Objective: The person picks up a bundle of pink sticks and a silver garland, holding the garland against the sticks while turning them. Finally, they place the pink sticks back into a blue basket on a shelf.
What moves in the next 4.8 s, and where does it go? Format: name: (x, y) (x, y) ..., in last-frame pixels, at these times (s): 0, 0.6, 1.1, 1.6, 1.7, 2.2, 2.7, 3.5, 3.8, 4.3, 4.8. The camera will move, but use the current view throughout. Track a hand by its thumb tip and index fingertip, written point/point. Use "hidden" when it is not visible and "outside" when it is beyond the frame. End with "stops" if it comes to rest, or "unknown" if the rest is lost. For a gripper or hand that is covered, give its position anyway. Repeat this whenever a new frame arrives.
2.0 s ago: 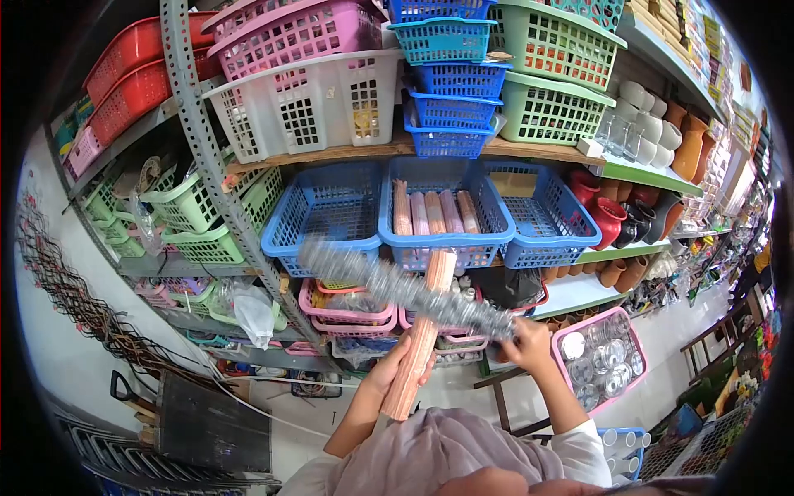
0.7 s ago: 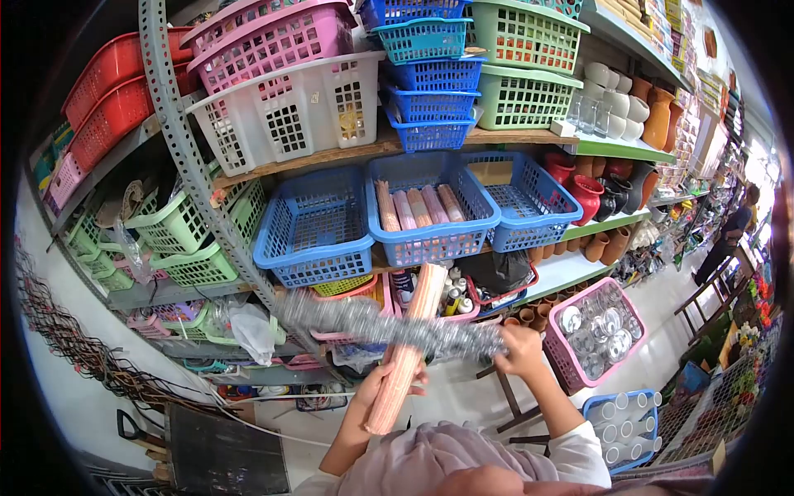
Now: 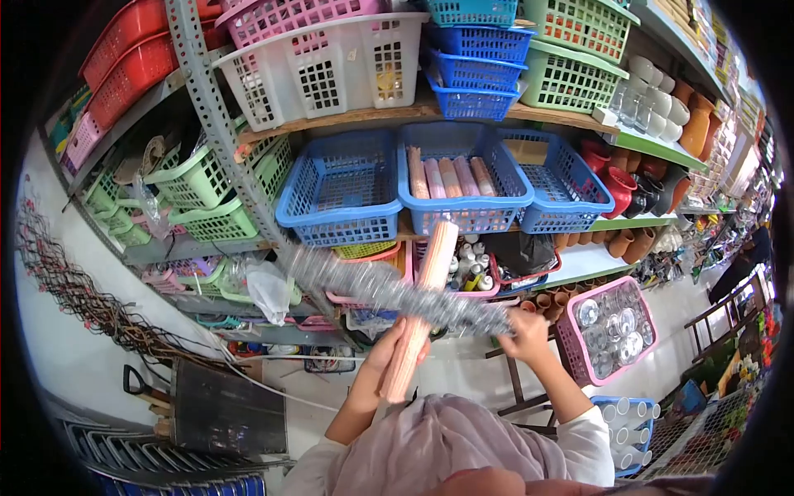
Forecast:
fluffy silver-grey duster: (403, 296) (389, 332) (389, 374) (418, 241) (401, 290) (430, 234) (388, 354) (485, 262) (594, 235) (606, 319) (610, 319)
bundle of peach sticks: (419, 312) (409, 288) (401, 286) (420, 311) (414, 308) (411, 323) (411, 291) (483, 301) (536, 304) (593, 309) (597, 310)
left hand: (401, 321)/(423, 313) (393, 291)/(421, 290) (386, 300)/(409, 299) (397, 314)/(434, 317) (392, 315)/(424, 314) (405, 339)/(413, 315) (395, 294)/(424, 299) (473, 315)/(469, 296) (532, 318)/(527, 298) (590, 319)/(588, 307) (596, 316)/(592, 308)
right hand: (499, 336)/(503, 311) (484, 350)/(485, 327) (485, 363)/(480, 344) (501, 300)/(508, 279) (495, 317)/(500, 293) (509, 298)/(514, 277) (483, 358)/(484, 334) (552, 323)/(560, 303) (598, 322)/(602, 321) (604, 366)/(612, 368) (608, 363)/(624, 364)

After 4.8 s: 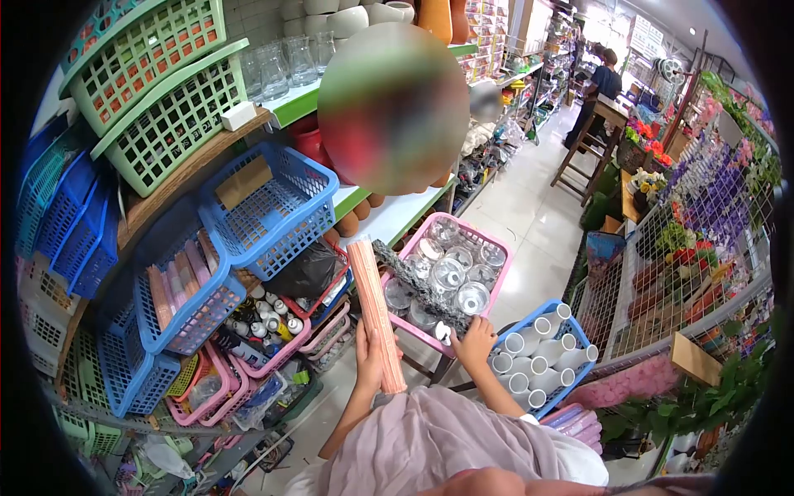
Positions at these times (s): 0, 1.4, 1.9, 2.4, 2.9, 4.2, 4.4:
bundle of peach sticks: (376, 317) (167, 288) stops
left hand: (374, 329)/(371, 315) (152, 278)/(152, 266) (156, 291)/(145, 275) (175, 318)/(172, 316) (173, 326)/(175, 324) (389, 390)/(408, 361) (470, 437)/(495, 418)
right hand: (454, 331)/(475, 319) (157, 285)/(169, 288) (157, 294)/(162, 280) (177, 314)/(178, 312) (186, 314)/(183, 309) (395, 392)/(411, 366) (474, 440)/(496, 422)

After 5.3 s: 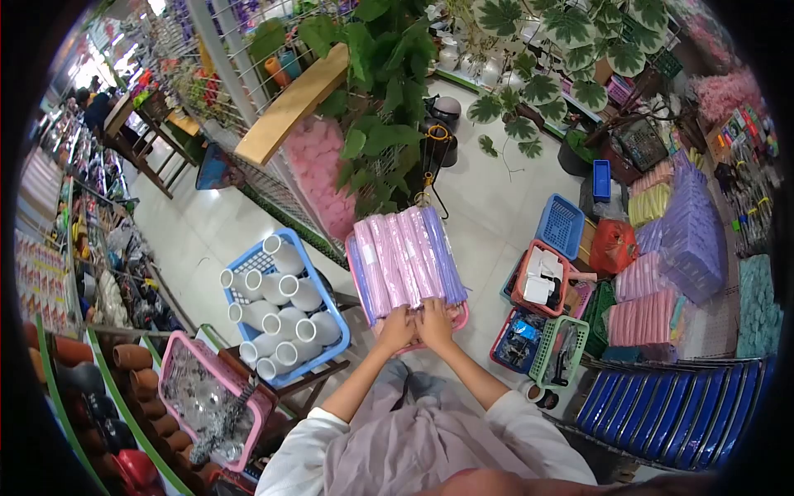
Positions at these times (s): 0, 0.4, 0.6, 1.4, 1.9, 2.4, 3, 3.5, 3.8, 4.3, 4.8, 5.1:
fluffy silver-grey duster: (228, 427) (228, 427) (228, 427) (228, 427) (228, 427) (228, 427) (214, 432) outside outside outside outside outside
bundle of pink sticks: (413, 257) (416, 252) (416, 252) (357, 320) (283, 439) outside outside outside outside outside stops
left hand: (413, 317)/(409, 305) (420, 286)/(415, 280) (420, 287)/(414, 282) (337, 329)/(359, 315) (270, 471)/(268, 445) outside outside outside outside outside outside outside
right hand: (418, 313)/(423, 300) (425, 295)/(434, 282) (427, 297)/(435, 284) (392, 364)/(385, 349) (328, 463)/(319, 456) (254, 441)/(244, 429) (245, 421)/(232, 413) outside outside outside outside outside

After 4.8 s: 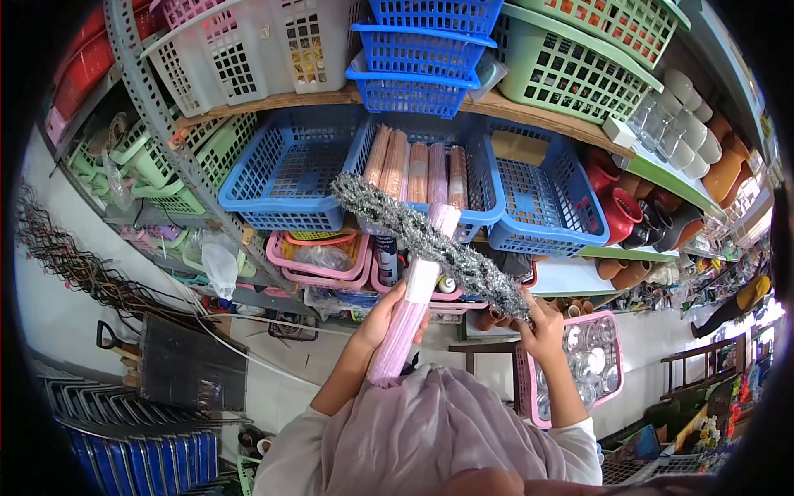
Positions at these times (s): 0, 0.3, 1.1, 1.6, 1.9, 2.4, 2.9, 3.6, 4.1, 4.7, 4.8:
fluffy silver-grey duster: (440, 248) (411, 329) (410, 369) (371, 365) (401, 263) (357, 295) (341, 271) (347, 308) (357, 307) (367, 315) (362, 321)
bundle of pink sticks: (416, 295) (424, 299) (422, 315) (434, 326) (424, 333) (354, 325) (285, 331) (266, 321) (290, 307) (310, 299) (305, 297)
left hand: (400, 283)/(426, 289) (408, 284)/(440, 295) (407, 299)/(434, 294) (423, 307)/(450, 309) (407, 317)/(436, 318) (336, 321)/(362, 323) (271, 330)/(300, 329) (256, 322)/(281, 317) (273, 304)/(296, 294) (299, 298)/(330, 297) (292, 293)/(321, 289)
right hand: (521, 320)/(522, 288) (517, 356)/(504, 330) (516, 381)/(502, 360) (477, 384)/(457, 363) (482, 327)/(481, 300) (442, 345)/(426, 317) (410, 343)/(393, 312) (429, 352)/(404, 330) (445, 327)/(417, 307) (459, 322)/(433, 304) (455, 326)/(428, 309)

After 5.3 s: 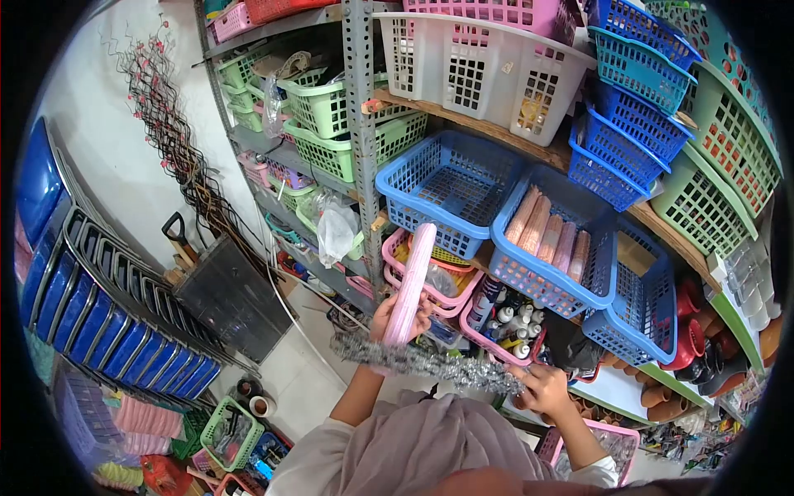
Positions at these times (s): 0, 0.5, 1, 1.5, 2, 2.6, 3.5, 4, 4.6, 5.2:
fluffy silver-grey duster: (432, 363) (462, 292) (451, 284) (375, 348) (374, 352) (379, 353) (433, 298) (437, 296) (390, 344) (391, 343)
bundle of pink sticks: (406, 298) (404, 311) (372, 318) (372, 298) (365, 283) (373, 283) (383, 307) (378, 304) (369, 288) (364, 285)
left hand: (399, 293)/(423, 295) (392, 301)/(406, 281) (367, 302)/(395, 295) (359, 285)/(388, 286) (350, 275)/(381, 278) (362, 278)/(389, 283) (371, 300)/(395, 308) (366, 297)/(388, 311) (356, 278)/(382, 278) (351, 277)/(375, 278)
right hand: (525, 390)/(507, 367) (529, 359)/(527, 330) (512, 360)/(512, 326) (459, 398)/(444, 366) (455, 402)/(449, 371) (461, 392)/(448, 363) (496, 372)/(497, 339) (503, 372)/(506, 340) (471, 396)/(460, 367) (465, 397)/(456, 367)

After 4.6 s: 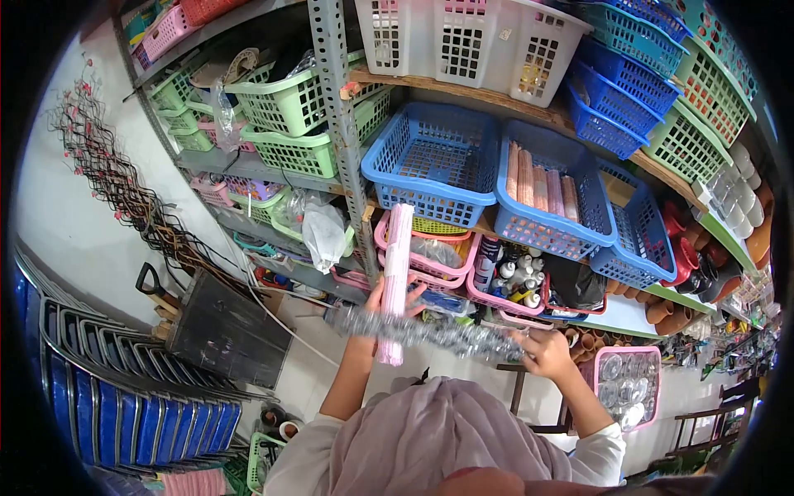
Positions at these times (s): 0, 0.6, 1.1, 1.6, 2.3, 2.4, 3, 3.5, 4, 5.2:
fluffy silver-grey duster: (432, 334) (431, 332) (460, 264) (438, 305) (424, 360) (429, 349) (473, 251) (436, 313) (439, 325) (627, 377)
bundle of pink sticks: (395, 284) (384, 282) (405, 295) (404, 293) (400, 288) (401, 292) (407, 299) (380, 305) (384, 322) (580, 324)
left hand: (379, 278)/(403, 270) (369, 278)/(393, 271) (371, 287)/(407, 280) (369, 287)/(401, 278) (388, 290)/(409, 288) (397, 293)/(417, 292) (413, 324)/(403, 300) (378, 292)/(385, 289) (371, 285)/(375, 287) (591, 333)/(581, 321)
right hand: (524, 357)/(509, 334) (518, 360)/(504, 335) (529, 324)/(527, 294) (520, 344)/(511, 316) (515, 371)/(499, 350) (518, 365)/(503, 342) (541, 329)/(549, 300) (528, 357)/(526, 326) (528, 368)/(521, 337) (605, 418)/(614, 420)

